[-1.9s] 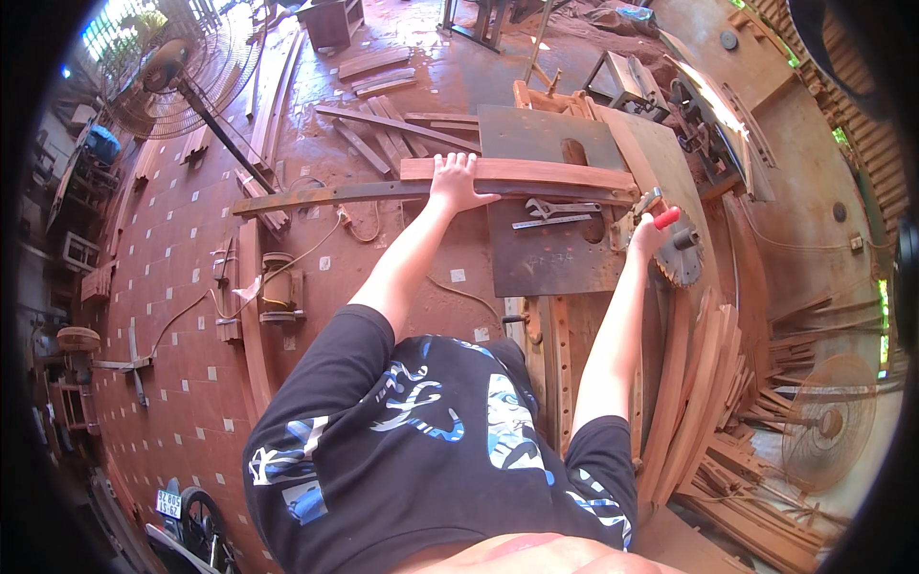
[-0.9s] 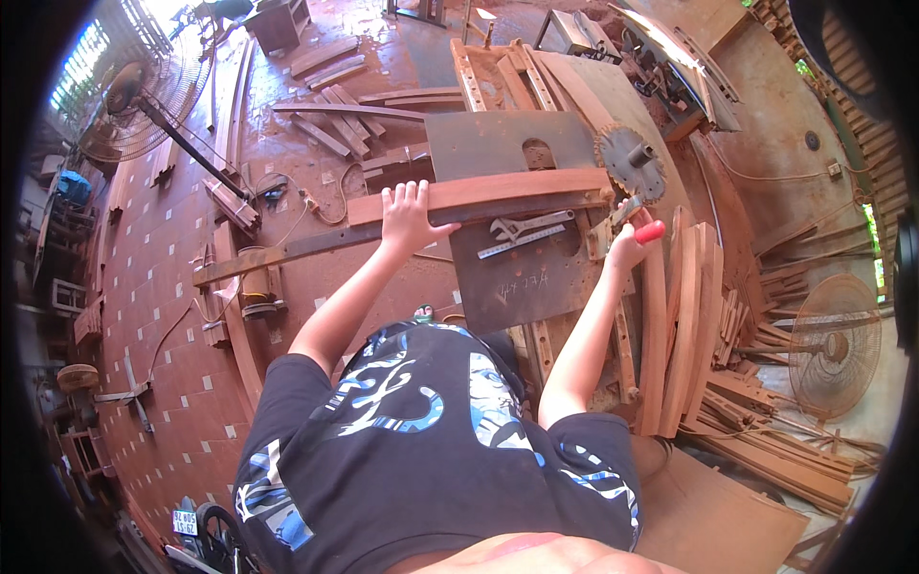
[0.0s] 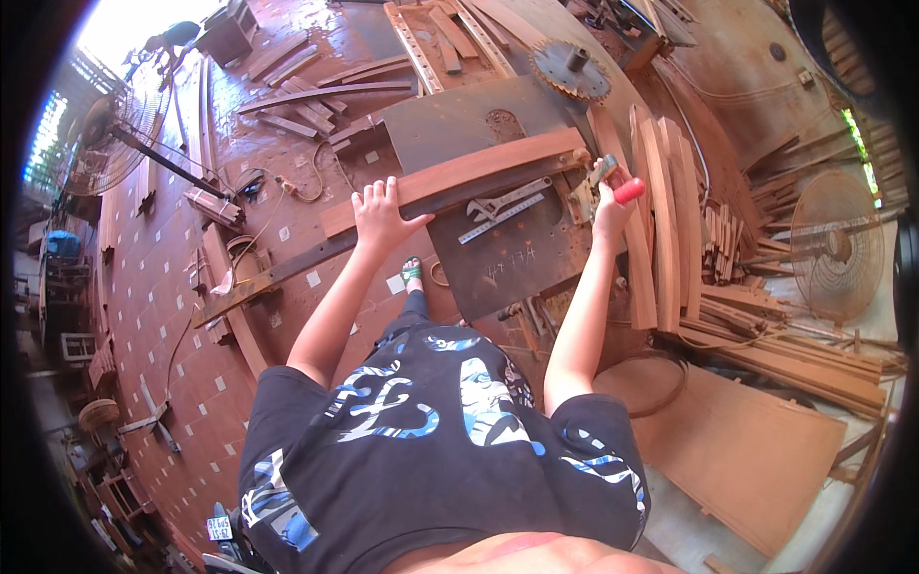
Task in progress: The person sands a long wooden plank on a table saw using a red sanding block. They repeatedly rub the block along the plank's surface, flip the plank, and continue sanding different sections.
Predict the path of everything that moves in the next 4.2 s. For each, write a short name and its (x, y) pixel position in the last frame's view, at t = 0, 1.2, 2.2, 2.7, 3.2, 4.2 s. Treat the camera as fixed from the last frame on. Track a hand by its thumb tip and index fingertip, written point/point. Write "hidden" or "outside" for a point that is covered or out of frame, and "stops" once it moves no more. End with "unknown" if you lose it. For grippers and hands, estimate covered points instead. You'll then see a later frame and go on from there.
long curved reddish wooden plank: (452, 174) (447, 158) (448, 154) stops
red-handled toggle clamp: (606, 187) (594, 174) stops
left hand: (427, 217)/(390, 176) (344, 197)/(329, 212) (350, 181)/(330, 193) (351, 176)/(336, 182) (362, 179)/(343, 179) (362, 186)/(340, 188)
right hand: (603, 179)/(608, 162) (590, 158)/(579, 162) (591, 162)/(592, 180) (592, 157)/(587, 154) (596, 157)/(589, 156) (587, 161)/(593, 165)

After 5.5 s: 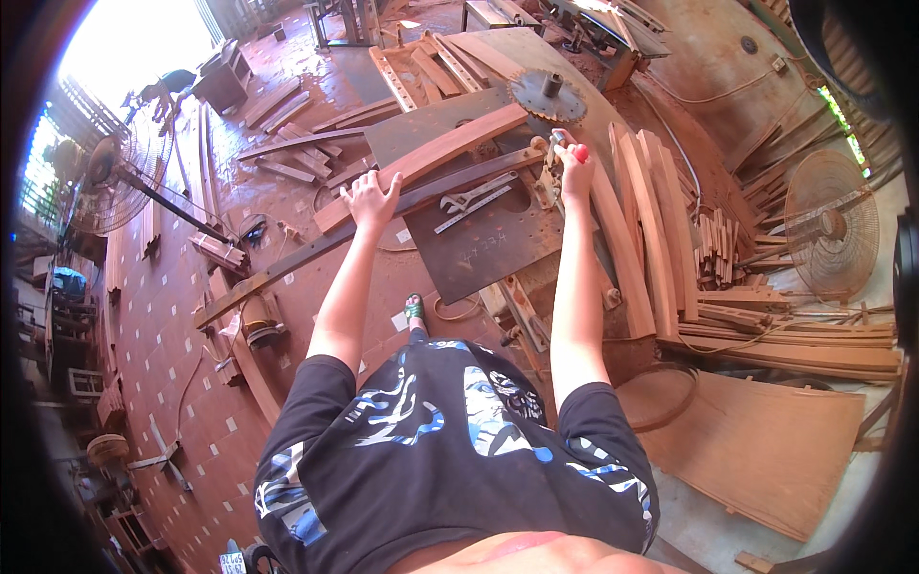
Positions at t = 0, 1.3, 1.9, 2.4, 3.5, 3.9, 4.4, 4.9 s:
long curved reddish wooden plank: (422, 159) (431, 179) (432, 175) (427, 176) (430, 169) (429, 166) (429, 172) (427, 174)
red-handled toggle clamp: (563, 155) (563, 168) (553, 169) (548, 172) (552, 171) (552, 166) stops
left hand: (399, 178)/(375, 174) (423, 204)/(397, 182) (416, 197)/(397, 178) (416, 192)/(393, 178) (417, 184)/(396, 170) (417, 181)/(392, 171) (417, 187)/(393, 175) (413, 191)/(389, 179)
right hand: (555, 147)/(560, 149) (560, 156)/(568, 167) (549, 157)/(559, 169) (547, 160)/(543, 157) (551, 159)/(551, 162) (548, 157)/(556, 168) (549, 161)/(557, 170) (553, 159)/(560, 158)

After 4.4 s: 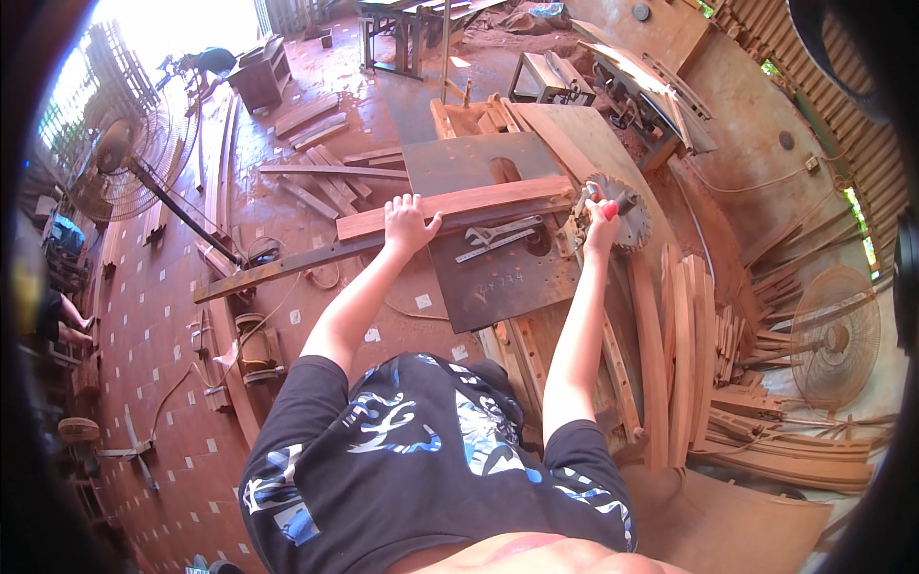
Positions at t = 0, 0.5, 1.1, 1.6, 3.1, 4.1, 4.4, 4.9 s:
long curved reddish wooden plank: (454, 202) (452, 201) (451, 205) (451, 205) (439, 179) (420, 139) (420, 124) (414, 121)
red-handled toggle clamp: (593, 210) (601, 202) (603, 199) (604, 195) (582, 166) (536, 118) (532, 111) (520, 101)
sliding metal saw table with long fence: (491, 231) (495, 228) (491, 224) (492, 225) (482, 190) (451, 147) (448, 136) (442, 129)
left hand: (439, 217)/(415, 201) (434, 218)/(410, 202) (429, 222)/(405, 205) (428, 220)/(405, 204) (419, 189)/(398, 179) (402, 147)/(388, 140) (400, 132)/(389, 126) (395, 130)/(384, 123)
right hand: (588, 200)/(596, 209) (595, 193)/(602, 192) (599, 190)/(607, 200) (600, 183)/(609, 195) (579, 153)/(581, 159) (534, 109)/(541, 116) (529, 101)/(531, 96) (519, 93)/(522, 100)

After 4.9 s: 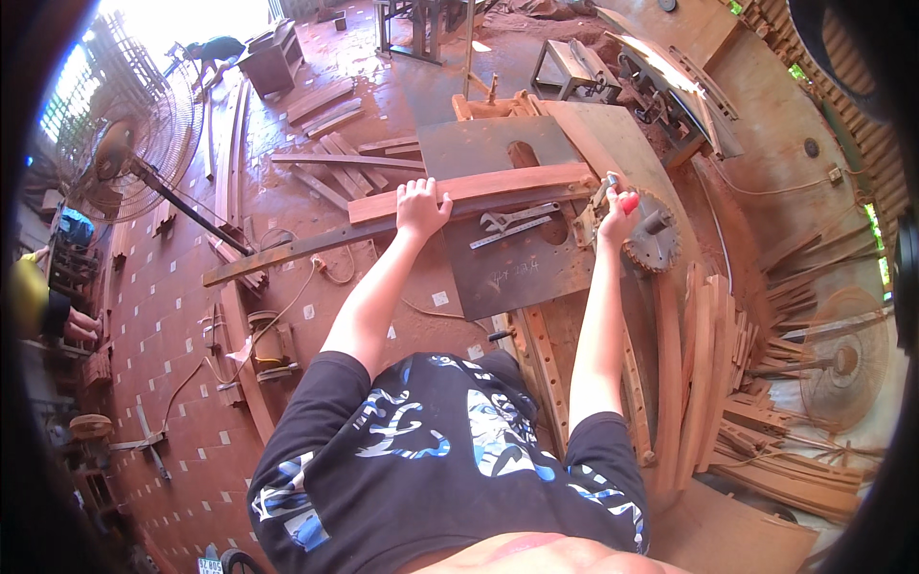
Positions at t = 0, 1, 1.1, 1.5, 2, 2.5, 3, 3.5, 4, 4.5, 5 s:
long curved reddish wooden plank: (470, 185) (480, 227) (482, 238) (496, 271) (510, 317) (519, 359) (519, 363) (511, 344) (490, 255) (474, 194) (471, 188)
red-handled toggle clamp: (610, 202) (628, 249) (635, 263) (642, 298) (654, 350) (662, 390) (662, 395) (659, 378) (639, 286) (613, 215) (610, 206)
sliding metal saw table with long fence: (508, 217) (521, 260) (524, 273) (538, 307) (554, 361) (562, 401) (560, 403) (555, 376) (534, 288) (514, 227) (510, 219)
left hand: (445, 196)/(430, 182) (455, 244)/(438, 220) (459, 256)/(441, 232) (466, 290)/(449, 266) (478, 335)/(461, 312) (486, 380)/(469, 357) (487, 383)/(470, 361) (482, 362)/(464, 339) (460, 271)/(443, 248) (445, 209)/(430, 189) (446, 202)/(430, 182)
right hand: (611, 189)/(614, 203) (628, 235)/(634, 251) (636, 249)/(640, 265) (644, 287)/(644, 293) (657, 335)/(659, 341) (667, 379)/(668, 393) (664, 384)/(666, 400) (662, 365)/(663, 379) (638, 272)/(642, 282) (613, 204)/(617, 215) (612, 197)/(616, 206)

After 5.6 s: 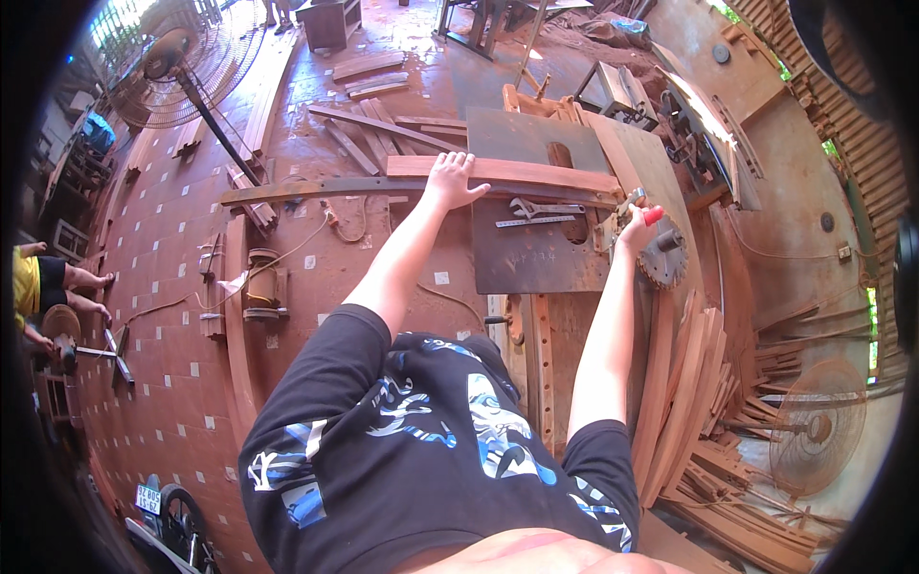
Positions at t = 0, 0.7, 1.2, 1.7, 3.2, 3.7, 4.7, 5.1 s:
long curved reddish wooden plank: (505, 169) (511, 228) (515, 299) (517, 337) (511, 286) (507, 223) (502, 165) (504, 162)
red-handled toggle clamp: (632, 215) (644, 281) (646, 355) (646, 393) (648, 350) (646, 277) (632, 205) (632, 205)
sliding metal saw table with long fence: (541, 204) (551, 265) (552, 344) (556, 384) (553, 334) (548, 264) (536, 198) (537, 200)
left hand: (488, 187)/(470, 153) (489, 249)/(469, 211) (484, 313)/(468, 284) (484, 350)/(469, 322) (480, 300)/(464, 271) (476, 235)/(461, 208) (476, 176)/(463, 152) (469, 179)/(465, 148)
right hand: (635, 203)/(637, 215) (648, 269)/(651, 284) (647, 343)/(650, 353) (650, 383)/(652, 398) (668, 336)/(654, 358) (660, 262)/(651, 287) (648, 193)/(638, 213) (648, 190)/(641, 214)

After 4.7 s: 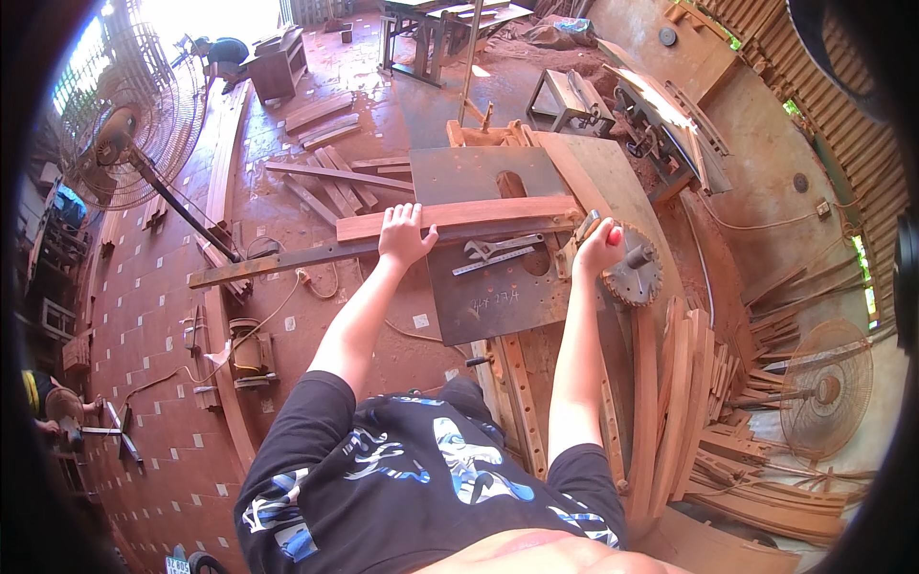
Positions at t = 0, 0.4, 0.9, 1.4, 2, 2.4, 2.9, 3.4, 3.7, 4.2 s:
long curved reddish wooden plank: (458, 212) (460, 208) (465, 241) (477, 309) (493, 379) (492, 378) (491, 373) (487, 351) (481, 322) (469, 262)
red-handled toggle clamp: (595, 234) (594, 233) (608, 279) (629, 355) (638, 426) (640, 425) (637, 412) (632, 391) (626, 365) (612, 296)
sliding metal saw table with long fence: (495, 244) (497, 245) (504, 280) (521, 351) (537, 423) (537, 427) (535, 419) (531, 395) (526, 364) (514, 297)
left hand: (433, 228)/(417, 206) (427, 232)/(418, 200) (428, 271)/(422, 230) (432, 345)/(428, 296) (443, 412)/(441, 369) (445, 408)/(439, 369) (442, 401)/(438, 367) (437, 369)/(431, 342) (433, 341)/(424, 314) (425, 279)/(414, 255)
right hand: (609, 218)/(601, 241) (609, 216)/(604, 242) (624, 261)/(616, 284) (647, 341)/(640, 363) (657, 411)/(650, 433) (657, 412)/(646, 433) (656, 397)/(642, 414) (652, 375)/(637, 389) (643, 345)/(631, 363) (625, 276)/(616, 293)

